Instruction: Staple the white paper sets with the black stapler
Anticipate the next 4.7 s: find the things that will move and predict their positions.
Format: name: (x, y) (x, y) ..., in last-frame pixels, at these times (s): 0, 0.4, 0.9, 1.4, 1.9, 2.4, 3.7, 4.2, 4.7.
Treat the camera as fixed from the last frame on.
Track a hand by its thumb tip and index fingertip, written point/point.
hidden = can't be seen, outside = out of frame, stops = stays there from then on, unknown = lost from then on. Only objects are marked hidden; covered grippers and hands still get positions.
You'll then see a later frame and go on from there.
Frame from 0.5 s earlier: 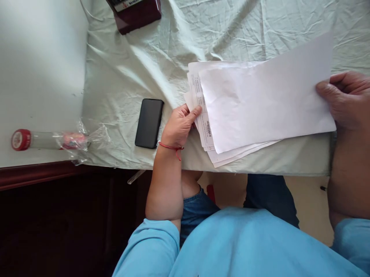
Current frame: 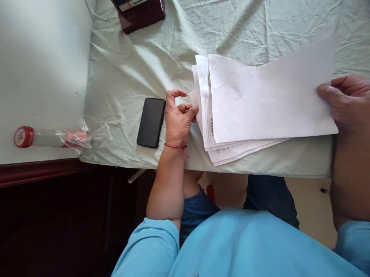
stack of white papers: (266, 104) (265, 105) (266, 109) (269, 117) (259, 115) (267, 108) (277, 83) (279, 92) (271, 85)
left hand: (204, 102)/(188, 98) (187, 83)/(200, 105) (209, 98)/(205, 112) (223, 130)/(214, 141) (216, 115)/(193, 98) (215, 113)/(204, 97) (207, 110)/(200, 96) (210, 116)/(206, 112) (206, 100)/(207, 96)
right hand: (320, 85)/(319, 88) (318, 89)/(317, 92) (319, 89)/(318, 93) (317, 93)/(317, 95) (313, 92)/(311, 85) (317, 102)/(313, 77) (317, 105)/(316, 94) (313, 112)/(316, 103) (314, 102)/(309, 92)

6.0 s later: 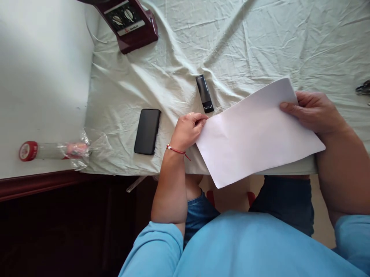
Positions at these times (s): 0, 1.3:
stack of white papers: (257, 135) (264, 125)
left hand: (205, 121)/(210, 119) (201, 111)/(199, 104)
right hand: (282, 105)/(277, 103) (296, 97)/(291, 93)

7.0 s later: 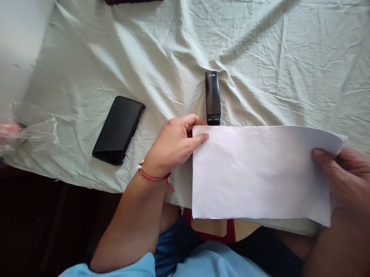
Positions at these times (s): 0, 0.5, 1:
left hand: (207, 136)/(209, 133) (204, 138)/(201, 133) (205, 139)/(201, 136)
right hand: (320, 153)/(310, 144) (324, 150)/(314, 145) (327, 150)/(317, 147)

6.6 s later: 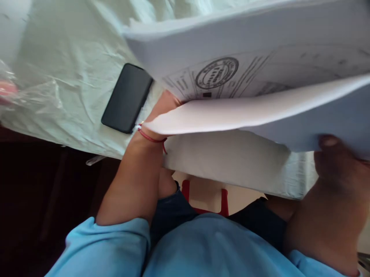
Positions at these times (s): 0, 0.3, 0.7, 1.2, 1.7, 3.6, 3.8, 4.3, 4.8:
stack of white papers: (254, 85) (268, 104) (267, 135) (269, 144) (274, 140) hidden (286, 102) (278, 101) (285, 86)
left hand: (220, 109)/(203, 111) (220, 86)/(210, 107) (208, 100)/(206, 104) (206, 102)/(209, 97) (209, 97)/(209, 96) (191, 29)/(209, 75) (230, 95)/(212, 100) (218, 100)/(205, 105) (226, 99)/(203, 110)

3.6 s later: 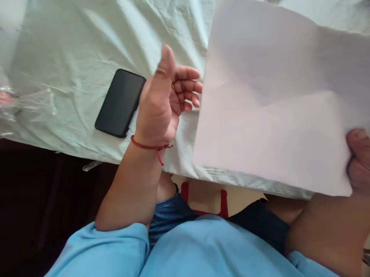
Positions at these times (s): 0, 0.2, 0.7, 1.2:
stack of white papers: hidden (276, 102) (269, 101) (274, 86)
left hand: (174, 36)/(199, 78) (218, 96)/(202, 102) (210, 102)/(197, 107) (217, 101)/(195, 113)

